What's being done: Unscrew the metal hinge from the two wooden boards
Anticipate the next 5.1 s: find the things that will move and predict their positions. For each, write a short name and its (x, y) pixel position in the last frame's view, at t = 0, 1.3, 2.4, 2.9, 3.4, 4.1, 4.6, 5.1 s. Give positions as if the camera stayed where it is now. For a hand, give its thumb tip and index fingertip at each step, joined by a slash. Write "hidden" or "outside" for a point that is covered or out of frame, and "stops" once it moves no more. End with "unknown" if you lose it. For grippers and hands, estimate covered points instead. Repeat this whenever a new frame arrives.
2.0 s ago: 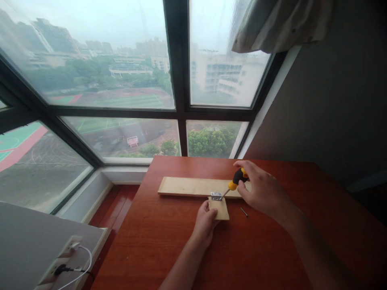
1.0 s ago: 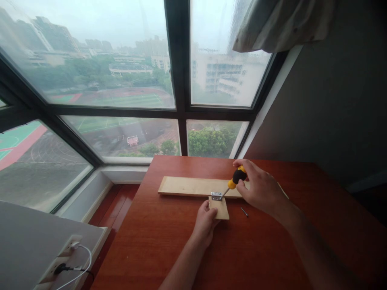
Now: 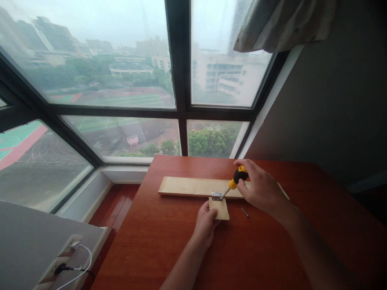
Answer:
yellow and black screwdriver: (235, 182) (235, 181) (235, 182) (234, 182) (236, 184) (236, 183) (238, 182) (247, 182)
right hand: (240, 178)/(235, 165) (241, 175)/(236, 163) (241, 178)/(237, 166) (240, 177)/(234, 163) (242, 180)/(233, 165) (239, 179)/(238, 167) (242, 176)/(239, 163) (241, 182)/(235, 179)

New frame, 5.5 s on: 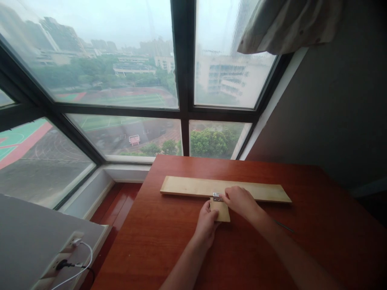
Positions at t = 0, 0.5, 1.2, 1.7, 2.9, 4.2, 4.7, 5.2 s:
yellow and black screwdriver: hidden hidden (248, 205) hidden (268, 233) (240, 186) (237, 187) (237, 186)
small square wooden board: (221, 211) (221, 211) (220, 211) (220, 211) (210, 216) (214, 217) (204, 218) (204, 218)
silver screw: (223, 198) (223, 198) (241, 204) hidden (242, 211) stops
left hand: (221, 212)/(219, 201) (221, 213)/(219, 201) (221, 213)/(219, 201) (220, 213)/(218, 201) (209, 214)/(205, 199) (211, 217)/(209, 202) (204, 198)/(203, 193) (203, 197)/(203, 192)
right hand: (222, 194)/(229, 199) (226, 197)/(226, 199) (244, 204)/(242, 207) (247, 215)/(245, 217) (258, 202)/(258, 196) (250, 177)/(249, 179) (245, 176)/(245, 178) (245, 176)/(245, 178)

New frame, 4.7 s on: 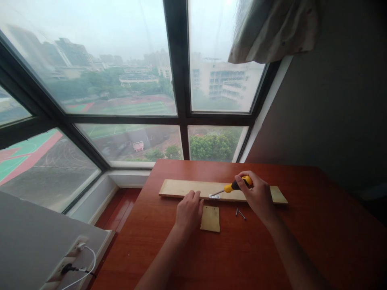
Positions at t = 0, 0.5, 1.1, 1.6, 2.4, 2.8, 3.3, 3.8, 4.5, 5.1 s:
yellow and black screwdriver: (230, 188) (230, 187) (225, 187) (214, 181) (214, 180) (215, 180) (213, 181) stops
left hand: (201, 200)/(201, 196) (201, 199)/(201, 195) (214, 217)/(211, 211) (207, 224)/(205, 208) (199, 201)/(199, 192) (202, 199)/(199, 183) stops
right hand: (237, 177)/(239, 179) (237, 177)/(238, 180) (228, 179)/(231, 180) (208, 170)/(213, 169) (212, 174)/(212, 169) (217, 171)/(214, 165) (215, 175)/(211, 168) (215, 173)/(211, 166) (210, 171)/(213, 170) (207, 172)/(212, 171)

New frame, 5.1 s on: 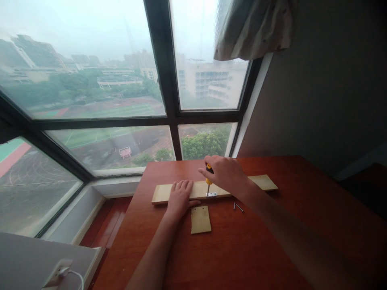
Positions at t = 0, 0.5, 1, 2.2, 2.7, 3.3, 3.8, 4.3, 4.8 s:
yellow and black screwdriver: (209, 179) (209, 180) (210, 179) (211, 179) (211, 179) (211, 180) (210, 179) (221, 174) (223, 177)
right hand: (202, 169)/(208, 168) (204, 171)/(206, 167) (204, 170)/(206, 164) (209, 171)/(206, 163) (211, 172)/(206, 164) (212, 174)/(206, 164) (209, 173)/(207, 163) (223, 162)/(222, 162) (224, 165)/(225, 166)

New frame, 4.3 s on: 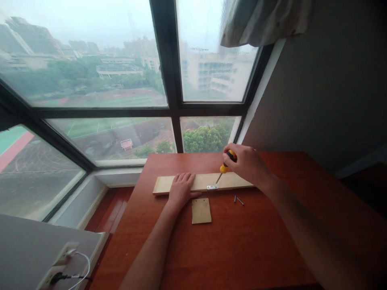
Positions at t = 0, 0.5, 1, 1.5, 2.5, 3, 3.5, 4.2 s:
right hand: (227, 155)/(226, 155) (228, 158)/(228, 159) (224, 161)/(220, 155) (223, 164)/(219, 157) (224, 163)/(221, 157) (224, 161)/(224, 158) (222, 163)/(221, 157) (227, 165)/(220, 155)

